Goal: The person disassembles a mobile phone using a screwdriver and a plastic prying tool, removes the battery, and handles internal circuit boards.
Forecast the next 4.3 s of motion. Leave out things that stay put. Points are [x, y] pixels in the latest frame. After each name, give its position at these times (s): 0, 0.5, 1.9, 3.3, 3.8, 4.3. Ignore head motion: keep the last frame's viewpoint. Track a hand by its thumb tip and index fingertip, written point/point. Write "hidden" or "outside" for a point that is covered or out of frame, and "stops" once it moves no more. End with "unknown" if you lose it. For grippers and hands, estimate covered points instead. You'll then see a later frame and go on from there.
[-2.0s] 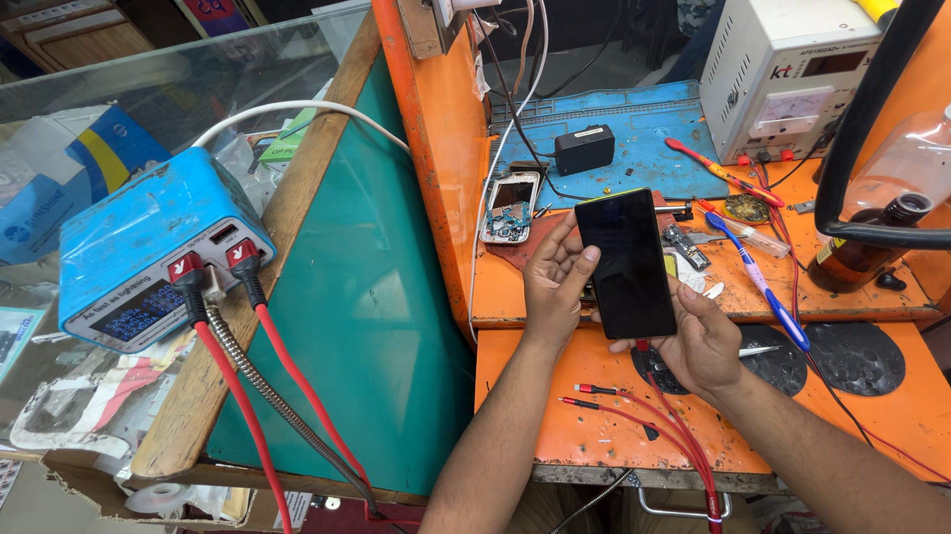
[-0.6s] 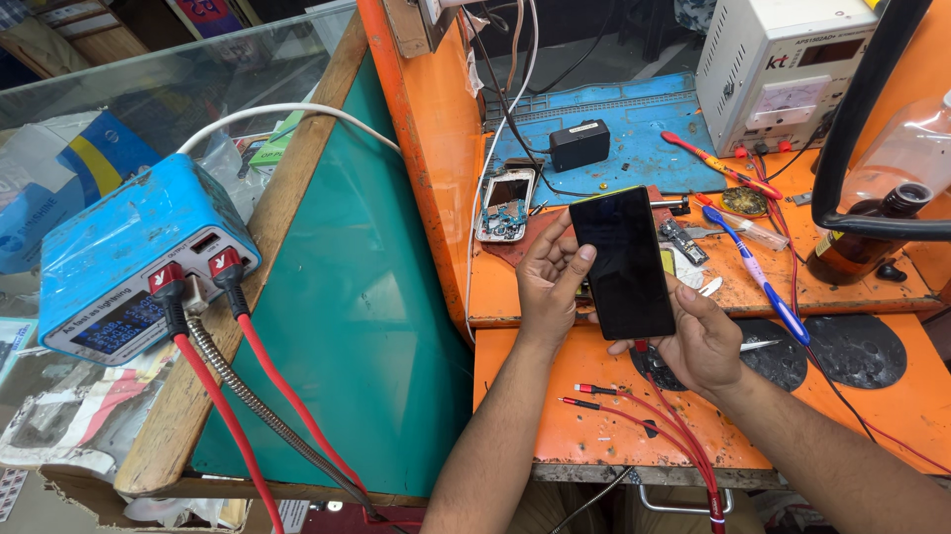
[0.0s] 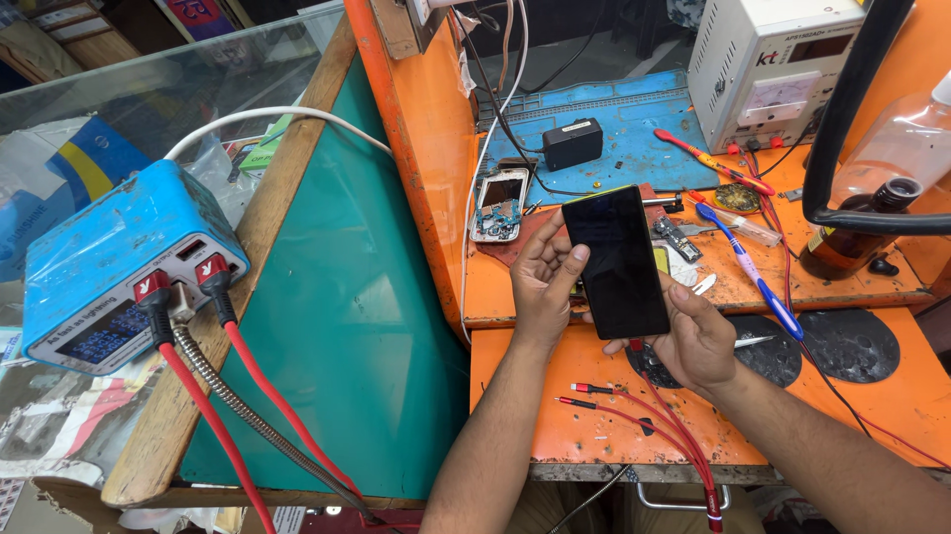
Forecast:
black smartphone with exposed battery: [617, 263] [616, 263] [607, 259] [551, 255] [556, 254] [567, 261]
red multi-head charging cable: [697, 458] [697, 458] [697, 458] [684, 437] [676, 434] [662, 459]
left hand: [583, 250]/[568, 212] [581, 251]/[566, 213] [581, 259]/[575, 242] [546, 238]/[539, 221] [557, 241]/[547, 223] [567, 249]/[571, 231]
right hand: [679, 286]/[615, 273] [677, 289]/[610, 272] [676, 292]/[606, 273] [605, 334]/[602, 338] [602, 335]/[595, 333] [595, 339]/[593, 329]

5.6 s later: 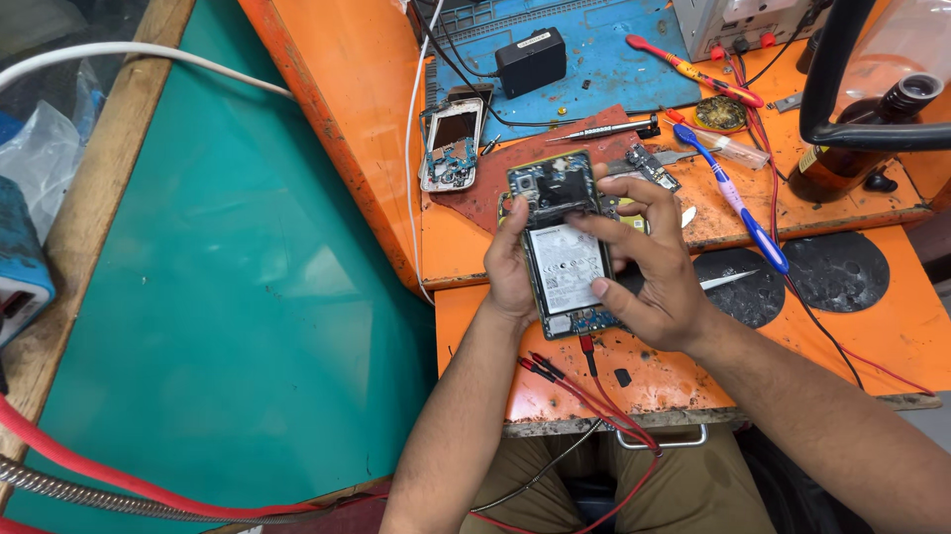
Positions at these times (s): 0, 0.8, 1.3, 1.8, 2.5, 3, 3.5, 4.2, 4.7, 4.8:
black smartphone with exposed battery: [565, 246] [585, 262] [586, 264] [591, 255] [593, 265] [591, 264] [595, 269] [597, 264] [602, 274] [600, 275]
left hand: [511, 198]/[592, 180] [564, 221]/[608, 227] [566, 222]/[608, 232] [578, 249]/[594, 223] [593, 243]/[607, 227] [578, 241]/[594, 224] [588, 260]/[598, 246] [590, 254]/[600, 242] [584, 255]/[615, 231] [587, 257]/[616, 228]
right hand: [595, 283]/[578, 224] [611, 229]/[600, 224] [606, 236]/[594, 238] [604, 230]/[593, 222] [610, 232]/[599, 227] [607, 236]/[600, 236] [607, 240]/[613, 246] [609, 235]/[629, 217] [608, 240]/[624, 233] [612, 241]/[622, 233]

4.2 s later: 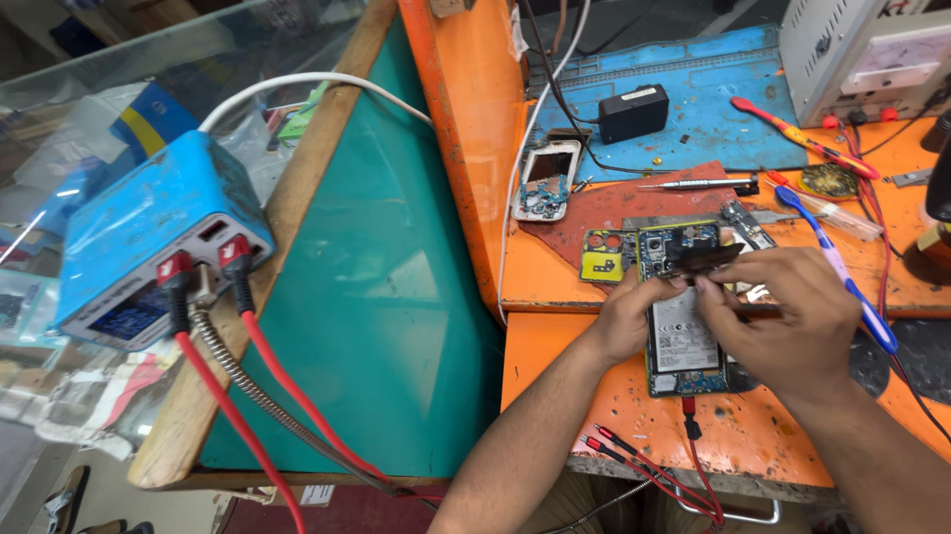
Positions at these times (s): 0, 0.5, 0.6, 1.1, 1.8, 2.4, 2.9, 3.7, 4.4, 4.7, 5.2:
black smartphone with exposed battery: [684, 309] [690, 318] [689, 319] [688, 325] [690, 331] [693, 330] [700, 330] [699, 331] [680, 327] [675, 327] [674, 318]
left hand: [673, 299]/[684, 289] [672, 298]/[705, 279] [675, 301]/[707, 277] [687, 314]/[710, 284] [698, 321]/[709, 271] [699, 328]/[716, 293] [707, 333]/[725, 296] [709, 335]/[728, 301] [660, 321]/[705, 281] [658, 319]/[718, 303] [671, 308]/[706, 255]
right hand: [705, 281]/[729, 266] [703, 285]/[721, 281] [706, 287]/[719, 280] [705, 291]/[715, 288] [712, 302]/[725, 298] [711, 310]/[734, 308] [717, 317]/[747, 317] [713, 313]/[743, 313] [732, 297]/[758, 293] [732, 297]/[760, 285] [718, 305]/[734, 276]

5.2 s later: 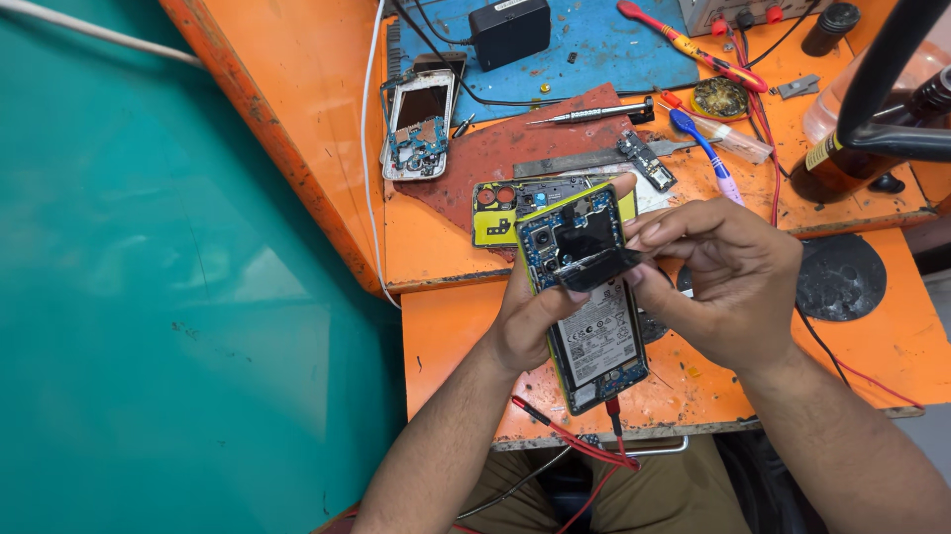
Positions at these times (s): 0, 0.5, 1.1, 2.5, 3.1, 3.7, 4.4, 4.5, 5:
left hand: [579, 293]/[616, 214] [544, 260]/[613, 198] [547, 277]/[619, 240] [562, 275]/[621, 238] [550, 268]/[618, 210] [544, 259]/[617, 199] [540, 253]/[613, 194] [540, 255]/[613, 198] [553, 235]/[619, 220]
right hand: [632, 273]/[649, 239] [647, 274]/[660, 254] [649, 289]/[664, 256] [651, 270]/[662, 254] [653, 276]/[658, 248] [651, 276]/[648, 256] [645, 272]/[640, 251] [648, 269]/[640, 251] [775, 210]/[778, 186]

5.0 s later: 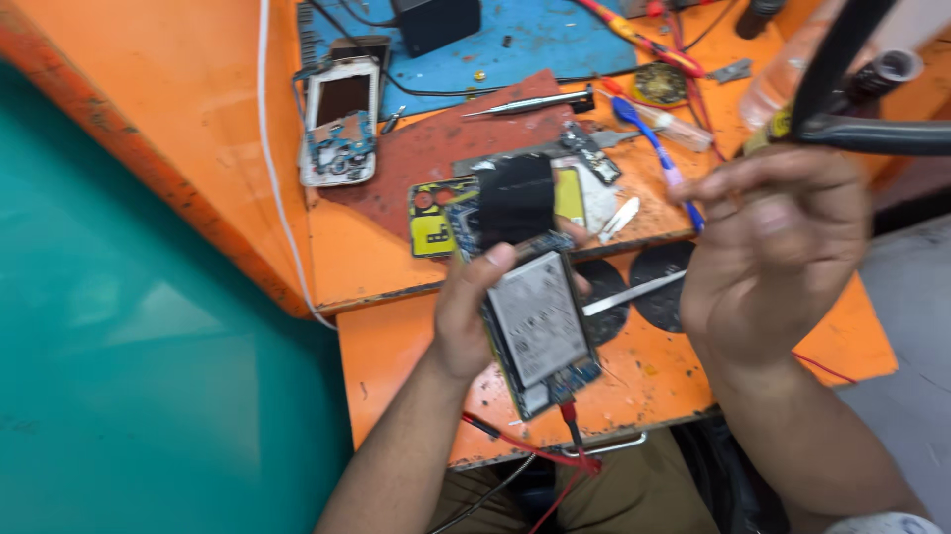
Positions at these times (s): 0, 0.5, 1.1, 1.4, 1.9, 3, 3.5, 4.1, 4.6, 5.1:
black smartphone with exposed battery: [523, 301] [512, 287] [515, 287] [520, 280] [524, 286] [519, 299] [535, 301] [531, 302] [530, 302] [528, 310]
blue and pink toothbrush: [673, 178] [673, 178] [752, 256] outside outside [874, 234] [675, 226] [665, 243] [667, 252] [719, 265]
left hand: [501, 248]/[569, 224] [483, 225]/[562, 233] [485, 222]/[563, 228] [489, 220]/[566, 229] [496, 225]/[571, 228] [506, 235]/[569, 236] [525, 263]/[570, 246] [513, 265]/[567, 234] [505, 275]/[560, 213] [503, 297]/[574, 206]
right hand: [729, 213]/[730, 185] [644, 195]/[651, 157] [706, 239]/[682, 198] outside outside [796, 189]/[841, 195] [591, 267]/[604, 243] [582, 278]/[603, 254] [587, 268]/[617, 254] [628, 297]/[686, 222]

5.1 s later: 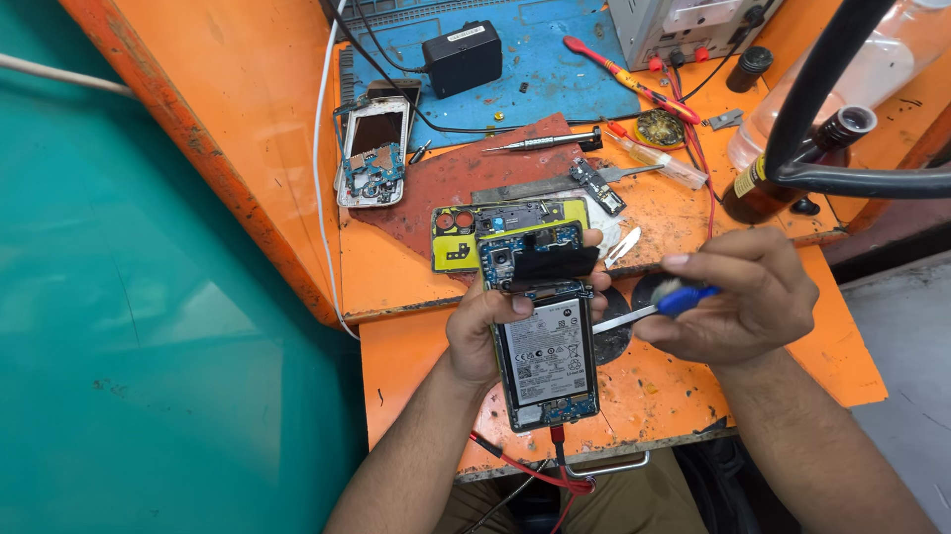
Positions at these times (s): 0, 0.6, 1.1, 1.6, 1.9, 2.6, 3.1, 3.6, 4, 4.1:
black smartphone with exposed battery: [541, 326] [551, 333] [552, 334] [553, 336] [552, 336] [553, 336] [554, 331] [554, 328] [559, 337] [559, 336]
blue and pink toothbrush: [713, 291] [672, 306] [665, 315] [661, 321] [657, 323] [658, 318] [654, 321] [649, 325] stops
left hand: [519, 313]/[584, 235] [534, 320]/[580, 242] [532, 320]/[583, 249] [534, 327]/[596, 257] [535, 315]/[594, 252] [538, 290]/[587, 250] [526, 271]/[584, 253] [481, 250]/[597, 249] [484, 254]/[603, 255] [485, 257]/[603, 258]
right hand: [632, 317]/[683, 251] [598, 312]/[619, 290] [591, 316]/[609, 296] [587, 317]/[598, 308] [582, 320]/[592, 312] [579, 315]/[590, 306] [557, 329]/[582, 296] [560, 335]/[584, 294] [568, 337]/[590, 307] [568, 337]/[592, 309]

